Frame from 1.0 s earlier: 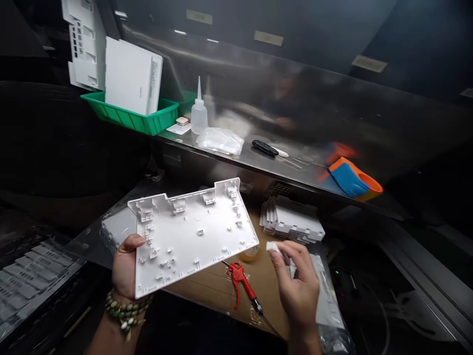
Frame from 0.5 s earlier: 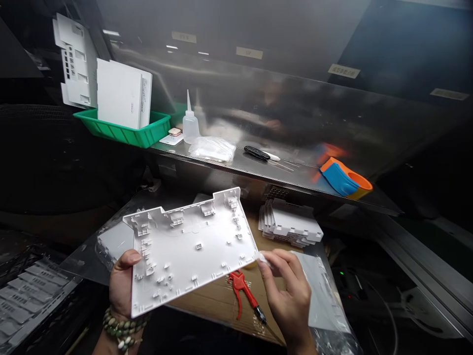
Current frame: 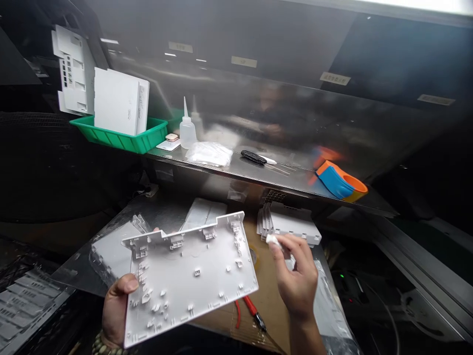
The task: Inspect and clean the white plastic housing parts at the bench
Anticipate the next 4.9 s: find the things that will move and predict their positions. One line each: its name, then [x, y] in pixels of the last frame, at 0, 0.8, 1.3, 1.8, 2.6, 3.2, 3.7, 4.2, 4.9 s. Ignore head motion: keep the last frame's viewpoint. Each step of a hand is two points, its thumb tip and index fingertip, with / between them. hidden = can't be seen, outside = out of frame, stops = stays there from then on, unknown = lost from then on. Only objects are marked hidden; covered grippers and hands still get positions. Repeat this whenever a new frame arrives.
white plastic housing: [192, 276] [206, 283] [202, 284] [205, 285] [202, 284] [166, 288] outside outside outside
red air blow gun: [247, 306] [247, 306] [247, 306] [247, 306] [247, 306] [201, 331] outside outside outside
small white wipe: [274, 243] [259, 235] [226, 249] [223, 253] hidden hidden hidden hidden hidden
left hand: [141, 288]/[140, 266] [166, 293]/[190, 261] [203, 287]/[202, 245] [212, 285]/[211, 249] [173, 282]/[178, 243] [112, 306]/[144, 257] outside outside outside
right hand: [273, 246]/[271, 240] [260, 238]/[261, 232] [227, 254]/[227, 246] [223, 259]/[220, 252] [244, 251]/[250, 253] [241, 296]/[248, 289] [220, 300]/[215, 308] outside outside

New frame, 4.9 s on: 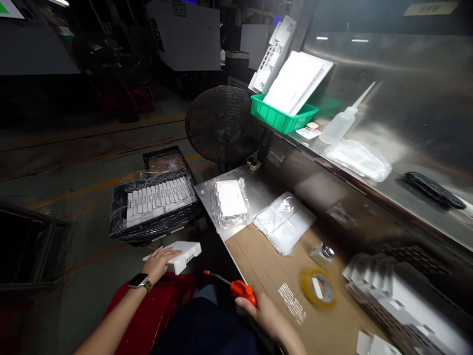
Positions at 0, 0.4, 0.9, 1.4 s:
white plastic housing: [177, 254] [167, 243] [208, 214] [300, 307]
red air blow gun: [242, 291] [247, 285] [291, 279] hidden
left hand: [167, 263]/[174, 249] [166, 251]/[166, 243] [198, 219]/[200, 207] [292, 258]/[287, 259]
right hand: [238, 299]/[243, 302] [238, 299]/[246, 305] [275, 277]/[278, 289] outside/[326, 328]

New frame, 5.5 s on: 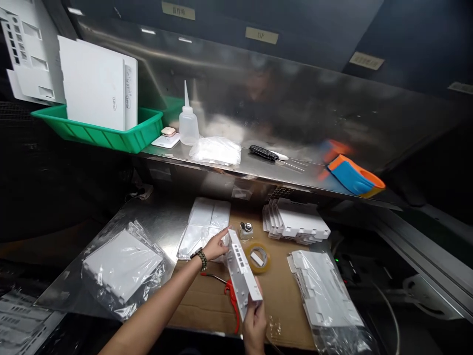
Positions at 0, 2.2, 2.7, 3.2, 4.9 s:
white plastic housing: [241, 271] hidden [329, 285] stops
white plastic housing: hidden outside outside outside [282, 290]

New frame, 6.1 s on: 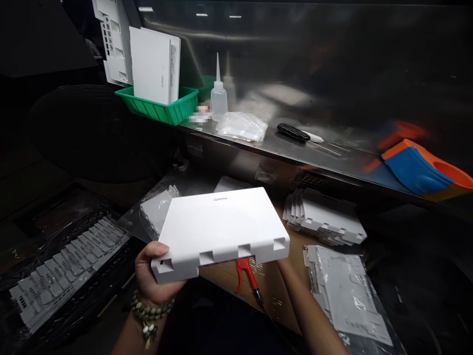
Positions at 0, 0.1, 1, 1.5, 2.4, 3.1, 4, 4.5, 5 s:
white plastic housing: [220, 232] [218, 231] [221, 231] [225, 229] [224, 232] [229, 244] [248, 240] [246, 225] [242, 215]
small white wipe: hidden hidden [272, 228] [253, 239] [202, 272] [311, 258] [315, 258] [315, 252] [300, 252]
left hand: [167, 247]/[178, 215] [172, 239]/[182, 214] [179, 240]/[182, 210] [185, 240]/[186, 212] [200, 249]/[210, 223] [147, 249]/[193, 236] [217, 246]/[223, 243] [213, 239]/[223, 230] [217, 220]/[226, 202]

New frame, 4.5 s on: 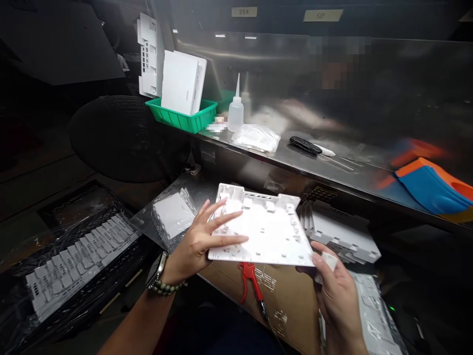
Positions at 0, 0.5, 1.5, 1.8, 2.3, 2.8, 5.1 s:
white plastic housing: [259, 230] [256, 220] [247, 222] [238, 223] [234, 231] [237, 258] [215, 260]
small white wipe: [327, 263] [311, 262] [273, 258] [320, 256] [306, 262] [325, 221] hidden
left hand: [229, 241]/[240, 232] [233, 223]/[240, 207] [229, 228]/[225, 201] [203, 234]/[217, 202] [197, 245]/[207, 206] [196, 267]/[204, 226] [165, 257]/[191, 243]

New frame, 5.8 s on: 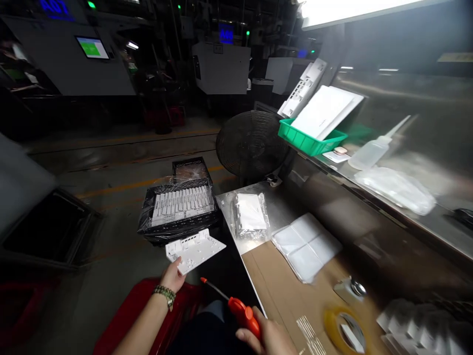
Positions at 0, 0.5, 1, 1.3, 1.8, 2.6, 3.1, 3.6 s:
white plastic housing: [195, 250] [192, 248] [222, 230] [281, 300] outside outside [294, 291] [352, 349]
red air blow gun: [242, 314] [248, 316] [290, 305] [295, 307] [305, 310] stops
clear plastic film: hidden hidden hidden hidden [305, 254] [317, 255] [323, 279] [336, 274]
left hand: [183, 257]/[183, 250] [182, 256]/[183, 251] [204, 234]/[207, 227] [267, 262]/[266, 267] [305, 250]/[305, 250] [319, 257]/[317, 255] [321, 285]/[319, 285] [333, 282]/[334, 279]
right hand: [251, 337]/[251, 313] [244, 329]/[245, 320] [286, 307]/[292, 313] [330, 331]/[306, 317] outside outside [341, 311]/[321, 299] outside

